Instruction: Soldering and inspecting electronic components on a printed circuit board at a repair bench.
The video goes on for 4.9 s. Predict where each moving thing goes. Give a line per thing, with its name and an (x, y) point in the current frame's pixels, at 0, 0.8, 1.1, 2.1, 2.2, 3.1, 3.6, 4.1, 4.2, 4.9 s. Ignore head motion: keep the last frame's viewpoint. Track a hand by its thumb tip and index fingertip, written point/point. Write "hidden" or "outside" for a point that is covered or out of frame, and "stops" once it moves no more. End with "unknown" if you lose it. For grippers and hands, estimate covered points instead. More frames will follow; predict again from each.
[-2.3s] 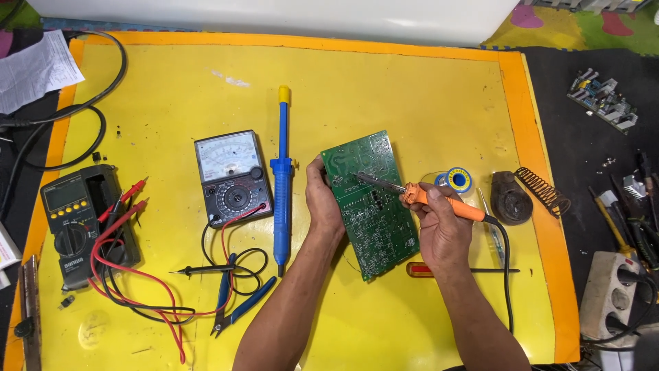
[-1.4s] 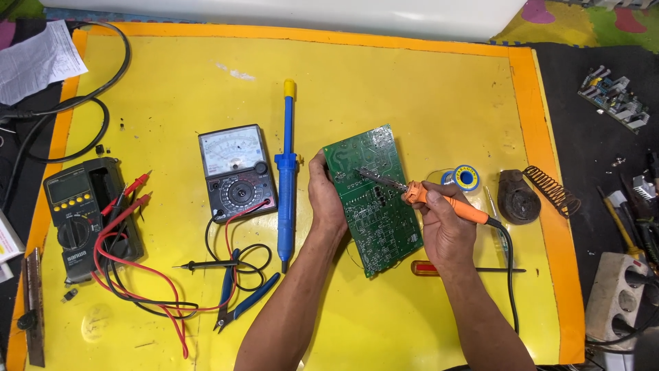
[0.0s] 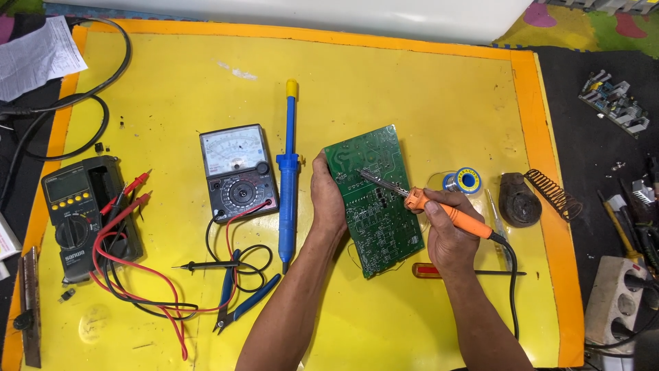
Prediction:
green printed circuit board: (373, 200) (366, 193) (371, 192) (365, 170) stops
orange soldering iron: (431, 207) (428, 194) (441, 190) (425, 235) (426, 235) (416, 239) (418, 240) (415, 242) stops
left hand: (327, 152)/(347, 156) (316, 154)/(331, 156) (313, 158)/(326, 160) (300, 159)/(309, 159) (305, 160)/(312, 158) stops
right hand: (432, 203)/(432, 194) (410, 199)/(420, 181) (419, 200)/(435, 180) (419, 236)/(414, 230) (421, 236)/(418, 229) (409, 239)/(406, 232) (412, 241)/(408, 232) (409, 243)/(406, 234) stops

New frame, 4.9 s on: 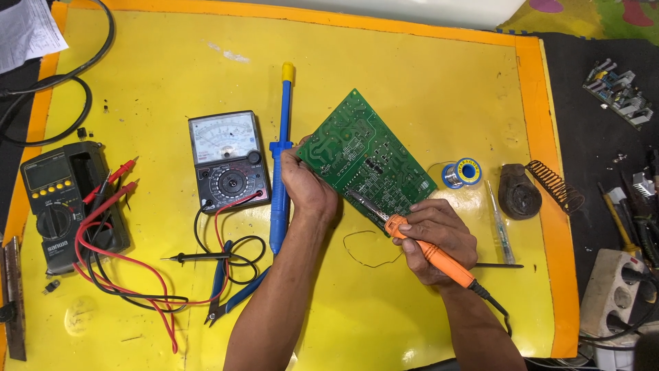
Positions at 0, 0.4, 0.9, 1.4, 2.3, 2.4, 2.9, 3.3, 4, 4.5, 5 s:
right hand: (404, 237)/(400, 229) (405, 239)/(401, 229) (408, 239)/(404, 229) (403, 241)/(399, 233) (410, 237)/(410, 229) (409, 237)/(408, 229) (409, 236)/(408, 228) (409, 236)/(410, 228) (411, 233)/(409, 226) (413, 232)/(412, 226) (417, 231)/(417, 223)

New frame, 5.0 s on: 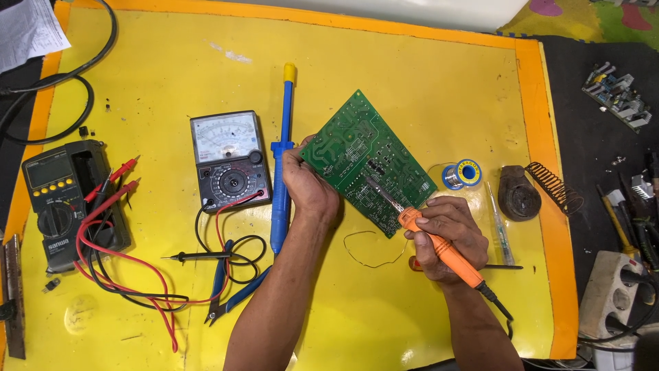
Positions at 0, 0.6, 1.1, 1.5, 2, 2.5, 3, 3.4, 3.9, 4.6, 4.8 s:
orange soldering iron: (423, 231) (423, 230) (427, 228) (422, 227) (429, 226) (426, 226) (434, 229) (429, 230) (429, 230) (437, 226) (435, 225)
right hand: (417, 231)/(417, 223) (418, 228)/(417, 221) (424, 227)/(425, 221) (418, 227)/(420, 220) (424, 225)/(425, 219) (423, 224)/(424, 219) (433, 224)/(431, 222) (427, 226)/(426, 224) (428, 228)/(426, 224) (435, 225)/(433, 219) (435, 223)/(434, 219)

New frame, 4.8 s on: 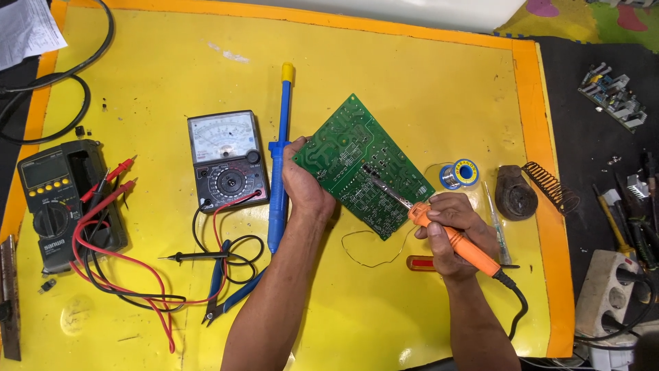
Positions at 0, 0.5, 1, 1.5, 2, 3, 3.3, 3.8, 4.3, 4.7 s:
orange soldering iron: (433, 225) (430, 227) (430, 228) (429, 230) (437, 228) (437, 231) (432, 230) (440, 230) (426, 235) (423, 236)
right hand: (433, 222)/(432, 218) (429, 223)/(427, 221) (427, 225)/(424, 223) (426, 226)/(424, 223) (437, 224)/(435, 223) (436, 225)/(434, 225) (430, 225)/(429, 222) (440, 226)/(437, 223) (423, 232)/(422, 229) (420, 234)/(417, 230)

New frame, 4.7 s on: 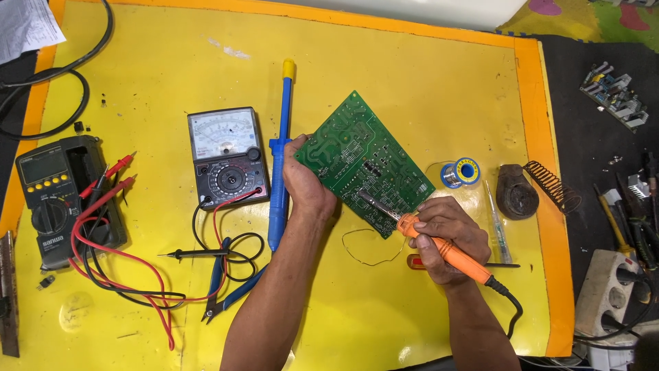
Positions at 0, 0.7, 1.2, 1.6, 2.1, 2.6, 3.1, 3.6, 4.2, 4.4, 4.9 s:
orange soldering iron: (424, 235) (423, 236) (420, 238) (434, 229) (449, 220) (441, 217) (440, 218) (438, 216) (436, 215) (444, 220) (441, 218)
right hand: (421, 233)/(418, 229) (419, 234)/(416, 231) (417, 237)/(414, 234) (432, 227)/(431, 222) (445, 213)/(450, 212) (436, 212)/(441, 212) (434, 215)/(438, 212) (433, 213)/(440, 209) (428, 211)/(435, 207) (439, 215)/(443, 213) (435, 212)/(439, 210)

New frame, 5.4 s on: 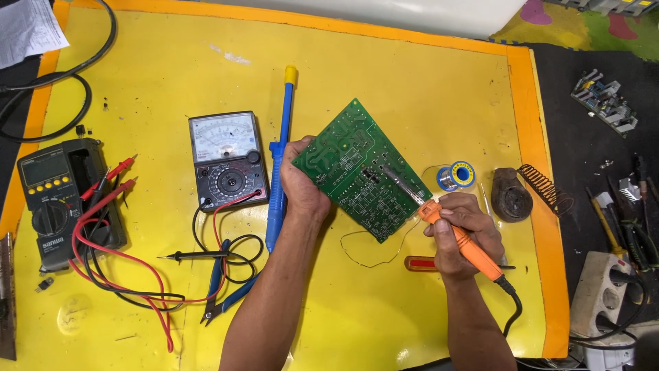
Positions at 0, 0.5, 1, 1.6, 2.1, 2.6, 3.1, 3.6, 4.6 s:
orange soldering iron: (442, 224) (444, 217) (446, 221) (444, 221) (443, 221) (444, 222) (435, 227) (433, 226) (428, 223)
right hand: (440, 219)/(444, 217) (439, 214)/(443, 209) (443, 216)/(446, 214) (442, 214)/(445, 213) (441, 215)/(444, 213) (442, 215)/(444, 213) (433, 220)/(435, 219) (429, 221)/(430, 220) (423, 219)/(426, 217)

